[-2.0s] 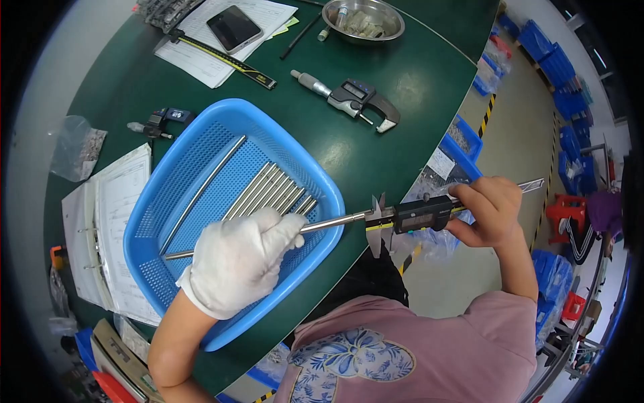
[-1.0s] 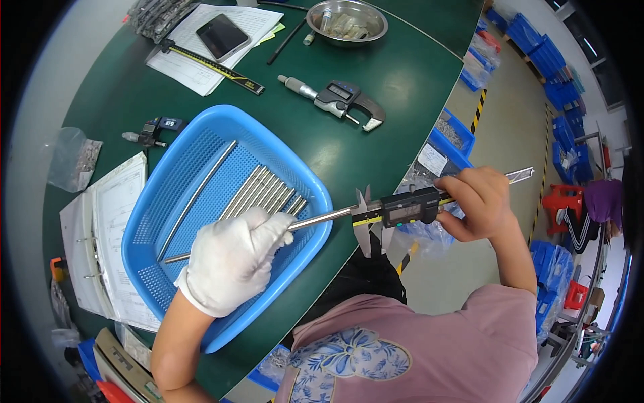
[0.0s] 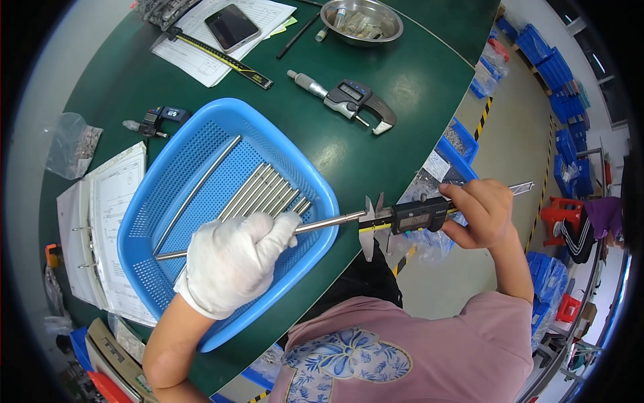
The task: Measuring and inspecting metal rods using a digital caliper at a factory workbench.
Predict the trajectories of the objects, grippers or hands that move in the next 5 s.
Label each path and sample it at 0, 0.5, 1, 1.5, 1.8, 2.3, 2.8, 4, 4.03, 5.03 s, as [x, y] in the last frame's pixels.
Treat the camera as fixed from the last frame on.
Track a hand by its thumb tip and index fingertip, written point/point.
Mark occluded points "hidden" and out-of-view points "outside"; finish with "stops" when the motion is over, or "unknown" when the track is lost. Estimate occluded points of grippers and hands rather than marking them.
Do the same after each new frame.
digital caliper: [420, 216] [417, 216] [411, 216] [416, 215] [419, 216] [419, 214] [419, 212] [414, 211] [414, 210] [286, 92]
steel rod: [260, 236] [260, 237] [262, 236] [260, 234] [259, 234] [258, 234] [256, 233] [263, 229] [261, 228] [175, 255]
left hand: [272, 239]/[291, 220] [277, 239]/[292, 222] [274, 238]/[292, 220] [271, 237]/[291, 223] [271, 237]/[289, 221] [270, 238]/[290, 217] [277, 237]/[287, 221] [273, 234]/[291, 220] [271, 234]/[288, 220] [149, 271]/[147, 264]

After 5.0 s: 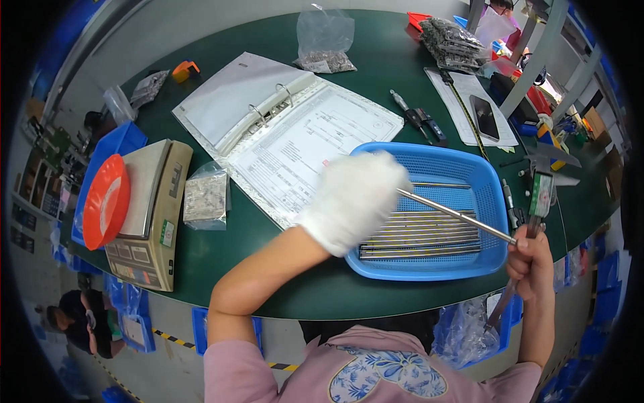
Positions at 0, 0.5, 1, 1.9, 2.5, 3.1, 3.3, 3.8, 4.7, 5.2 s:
digital caliper: [540, 196] [477, 138] [478, 181] [461, 215] [466, 229] [464, 233] [464, 236] [459, 233] [451, 231] [530, 212]
steel rod: [423, 200] [364, 181] [328, 161] [332, 179] [336, 178] [337, 182] [337, 183] [338, 183] [333, 183] [390, 164]
left hand: [395, 188]/[394, 183] [414, 165]/[437, 187] [389, 156]/[400, 172] [378, 174]/[394, 183] [377, 175]/[400, 184] [387, 183]/[404, 203] [387, 185]/[404, 207] [383, 186]/[405, 203] [375, 183]/[398, 202] [439, 172]/[443, 184]
right hand: [520, 240]/[517, 247] [468, 197]/[466, 203] [490, 212]/[496, 200] [468, 240]/[509, 232] [480, 243]/[494, 220] [480, 243]/[493, 219] [480, 243]/[495, 219] [476, 242]/[496, 224] [471, 242]/[493, 228] [522, 238]/[536, 231]

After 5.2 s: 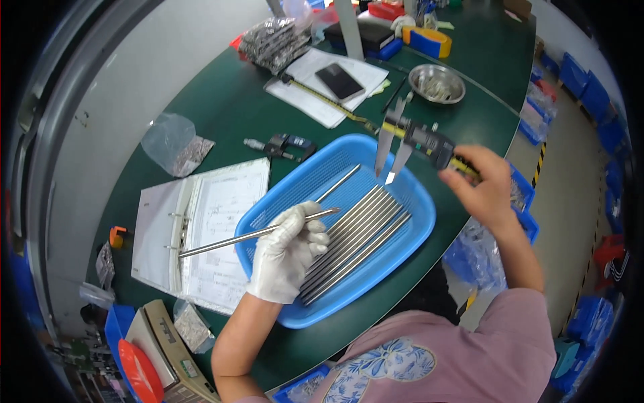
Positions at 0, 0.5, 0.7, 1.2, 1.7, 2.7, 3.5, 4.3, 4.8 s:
digital caliper: [431, 145] [564, 212] [568, 287] [490, 336] [459, 340] [455, 337] [522, 155] [502, 161] [488, 179]
steel rod: [260, 233] [305, 210] [305, 202] [305, 214] stops
steel rod: hidden hidden hidden hidden hidden hidden [322, 224] [287, 182] [275, 196]
left hand: [294, 210]/[315, 207] [326, 176]/[345, 179] [331, 167]/[356, 168] [362, 171]/[371, 173] [377, 200]/[366, 196] [365, 207]/[366, 200] [318, 228]/[315, 221] [282, 175]/[284, 175] [326, 181]/[338, 194]
right hand: [441, 177]/[453, 156] [539, 276]/[514, 293] [530, 352]/[499, 370] outside outside outside [499, 189]/[489, 190] [478, 196]/[468, 199] [489, 207]/[481, 199]

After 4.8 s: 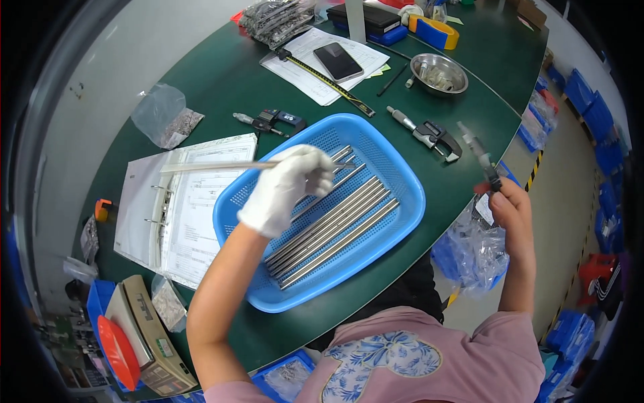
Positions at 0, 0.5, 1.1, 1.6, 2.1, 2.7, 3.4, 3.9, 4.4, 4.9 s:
digital caliper: [488, 169] [399, 207] [393, 232] [408, 258] [394, 227] [394, 235] [385, 238] [378, 240] [426, 154] [458, 165]
steel rod: [260, 165] [231, 253] [232, 261] [229, 256] [226, 260] [229, 267] [230, 266] [231, 266] [243, 226] [285, 195]
left hand: [315, 153]/[327, 168] [258, 236]/[274, 236] [266, 261]/[285, 260] [242, 245]/[279, 254] [247, 252]/[280, 261] [255, 263]/[283, 269] unknown
right hand: [488, 198]/[479, 189] [423, 231]/[416, 183] [422, 244]/[403, 198] [423, 250]/[420, 201] [422, 232]/[406, 186] [415, 239]/[409, 190] [406, 240]/[417, 200] [405, 242]/[417, 203] [440, 184]/[450, 153] [458, 192]/[467, 179]

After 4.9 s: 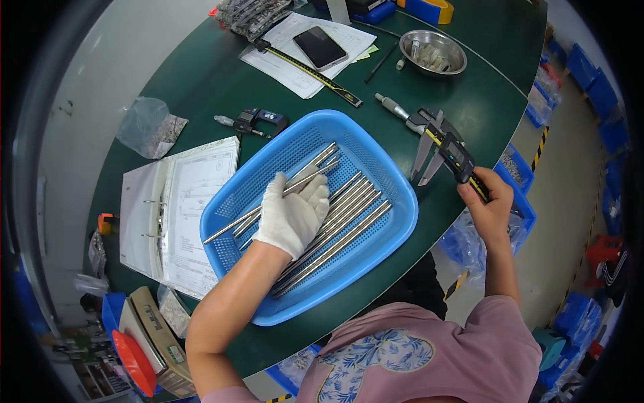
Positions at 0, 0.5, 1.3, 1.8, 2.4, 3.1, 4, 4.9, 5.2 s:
digital caliper: [456, 157] [442, 161] [444, 152] [456, 137] [470, 118] [473, 132] [361, 210] [378, 236] [374, 232]
steel rod: [270, 203] [285, 192] hidden hidden hidden hidden hidden hidden hidden
steel rod: hidden hidden [261, 201] [239, 224] [252, 256] [240, 177] [220, 267] [223, 259] [220, 258]
left hand: [283, 173]/[315, 169] [297, 173]/[320, 178] [271, 210]/[265, 207] [253, 236]/[254, 236] [253, 255]/[280, 236] [254, 167]/[271, 182] [241, 240]/[261, 236] [229, 241]/[258, 238] [228, 238]/[258, 234]
right hand: [457, 188]/[466, 173] [446, 189]/[455, 176] [447, 180]/[458, 171] [461, 165]/[464, 158] [479, 150]/[466, 152] [476, 158]/[463, 160] [386, 230]/[437, 210] [404, 239]/[412, 211] [403, 240]/[393, 206]

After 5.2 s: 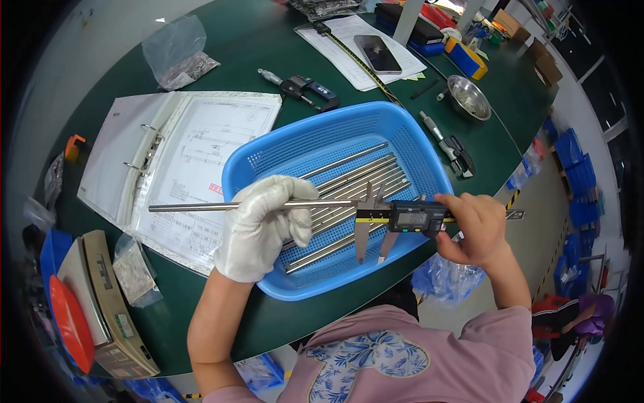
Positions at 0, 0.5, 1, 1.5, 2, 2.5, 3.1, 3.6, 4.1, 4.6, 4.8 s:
digital caliper: [417, 218] [414, 217] [412, 218] [408, 219] [403, 220] [408, 216] [413, 216] [411, 217] [406, 216] [402, 216] [400, 216]
left hand: [279, 183]/[309, 190] [281, 185]/[311, 194] [280, 191]/[309, 199] [277, 192]/[307, 202] [276, 193]/[306, 203] [273, 189]/[301, 199] [273, 188]/[302, 198] [276, 191]/[304, 202] [274, 191]/[300, 203] stops
right hand: [439, 229]/[443, 196] [433, 228]/[440, 193] [427, 230]/[439, 193] [425, 230]/[442, 197] [423, 229]/[443, 202] [431, 227]/[440, 197] [431, 226]/[437, 183] [428, 227]/[435, 185] [425, 226]/[438, 191] stops

